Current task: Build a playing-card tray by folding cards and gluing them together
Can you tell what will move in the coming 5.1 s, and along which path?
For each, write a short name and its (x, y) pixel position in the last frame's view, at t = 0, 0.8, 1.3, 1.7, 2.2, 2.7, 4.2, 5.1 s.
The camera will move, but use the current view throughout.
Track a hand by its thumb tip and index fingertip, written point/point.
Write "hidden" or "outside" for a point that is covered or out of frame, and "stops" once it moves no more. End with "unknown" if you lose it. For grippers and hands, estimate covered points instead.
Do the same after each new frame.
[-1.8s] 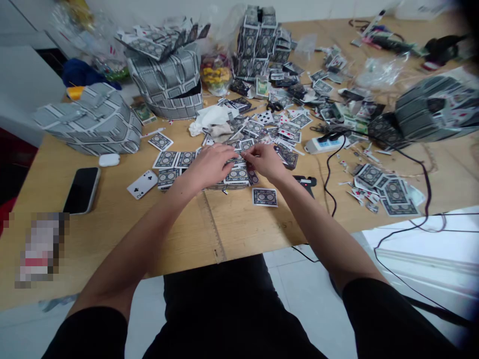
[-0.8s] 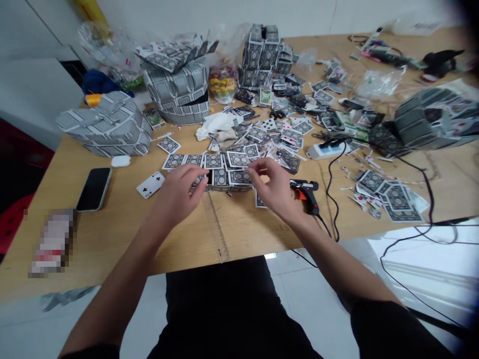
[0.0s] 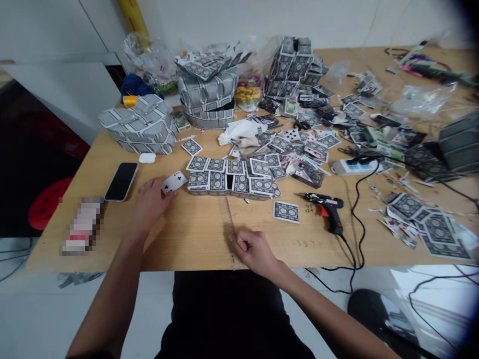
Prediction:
playing card with clubs face and dark patterned back: (174, 182) (174, 181) (178, 200) (234, 242) (245, 234) (246, 235) (245, 237) (244, 233)
left hand: (173, 191)/(167, 180) (172, 189)/(167, 181) (179, 209)/(173, 202) (228, 251)/(227, 234) (234, 238)/(233, 232) (242, 252)/(238, 230) (238, 272)/(236, 237) (240, 271)/(237, 237)
right hand: (232, 239)/(248, 251) (232, 238)/(248, 250) (230, 240)/(242, 244) (229, 258)/(228, 237) (239, 243)/(239, 235) (243, 231)/(244, 222) (249, 240)/(238, 230) (242, 233)/(245, 225)

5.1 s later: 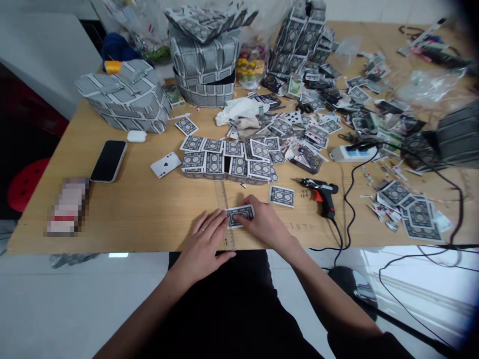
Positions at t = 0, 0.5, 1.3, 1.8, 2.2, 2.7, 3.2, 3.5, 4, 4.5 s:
left hand: (235, 251)/(233, 220) (234, 251)/(233, 218) (233, 250)/(233, 218) (233, 249)/(233, 218) (233, 249)/(232, 218) (233, 248)/(232, 218) (232, 248)/(232, 218) (232, 248)/(232, 218) (232, 248)/(233, 218) (232, 242)/(234, 220)

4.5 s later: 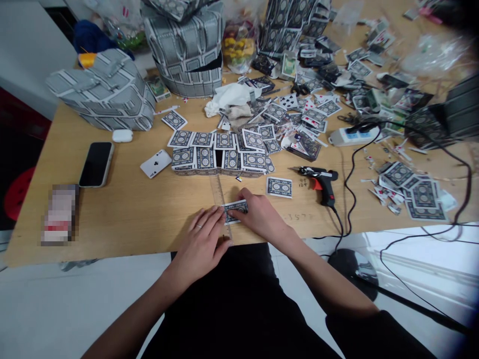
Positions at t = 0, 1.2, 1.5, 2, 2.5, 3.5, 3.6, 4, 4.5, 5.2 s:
playing card with clubs face and dark patterned back: (235, 211) (224, 216) (225, 215) (227, 215) (231, 213) (231, 214) (231, 214) (234, 212) (237, 212) (226, 207)
left hand: (229, 238)/(230, 216) (224, 232)/(229, 223) (225, 232)/(229, 223) (224, 232)/(230, 221) (225, 232)/(230, 218) (225, 232)/(230, 217) (224, 233)/(230, 217) (224, 233)/(229, 219) (222, 233)/(227, 218) (217, 215)/(218, 201)
right hand: (233, 211)/(237, 203) (236, 200)/(230, 205) (233, 193)/(230, 201) (233, 187)/(230, 197) (231, 192)/(230, 198) (235, 212)/(233, 220) (234, 216)/(232, 222) (230, 222)/(234, 214) (240, 212)/(240, 197) (228, 204)/(223, 200)

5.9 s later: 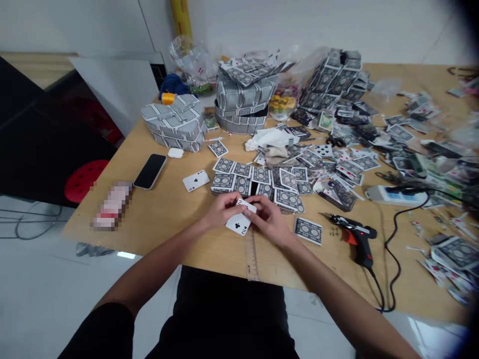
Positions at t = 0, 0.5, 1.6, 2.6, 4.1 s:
right hand: (243, 213)/(245, 205) (250, 209)/(249, 209) (256, 203)/(251, 215) (250, 207)/(245, 207) (246, 210)/(244, 207)

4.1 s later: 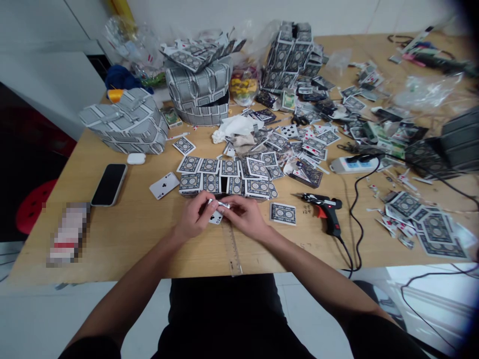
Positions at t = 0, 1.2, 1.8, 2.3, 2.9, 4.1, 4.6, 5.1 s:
playing card with clubs face and dark patterned back: (216, 211) (203, 204) (161, 163) (170, 164) (178, 164) (189, 160) stops
left hand: (215, 203)/(213, 207) (198, 212)/(195, 221) (168, 168)/(164, 169) (174, 172)/(169, 170) (177, 169)/(175, 167) (180, 173)/(185, 164) (180, 171)/(184, 165) (183, 173)/(188, 159)
right hand: (217, 210)/(217, 205) (208, 218)/(212, 222) (178, 173)/(173, 168) (185, 176)/(179, 172) (185, 177)/(179, 172) (192, 175)/(187, 169) (192, 175)/(187, 170) (189, 178)/(187, 172)

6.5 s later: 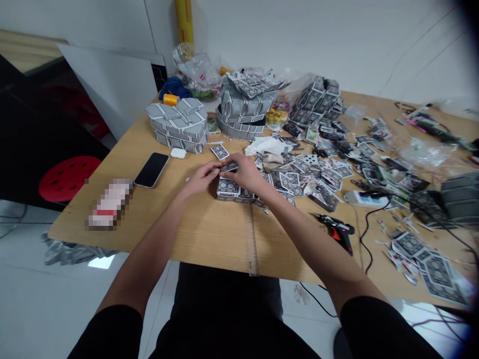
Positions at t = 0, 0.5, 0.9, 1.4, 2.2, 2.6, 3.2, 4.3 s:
left hand: (221, 171)/(225, 166) (223, 172)/(223, 167) (224, 172)/(222, 168) (223, 172)/(217, 177) (223, 174)/(218, 177) (223, 174)/(218, 178) (221, 181)/(218, 173) (223, 180)/(218, 171)
right hand: (222, 174)/(222, 166) (225, 171)/(222, 172) stops

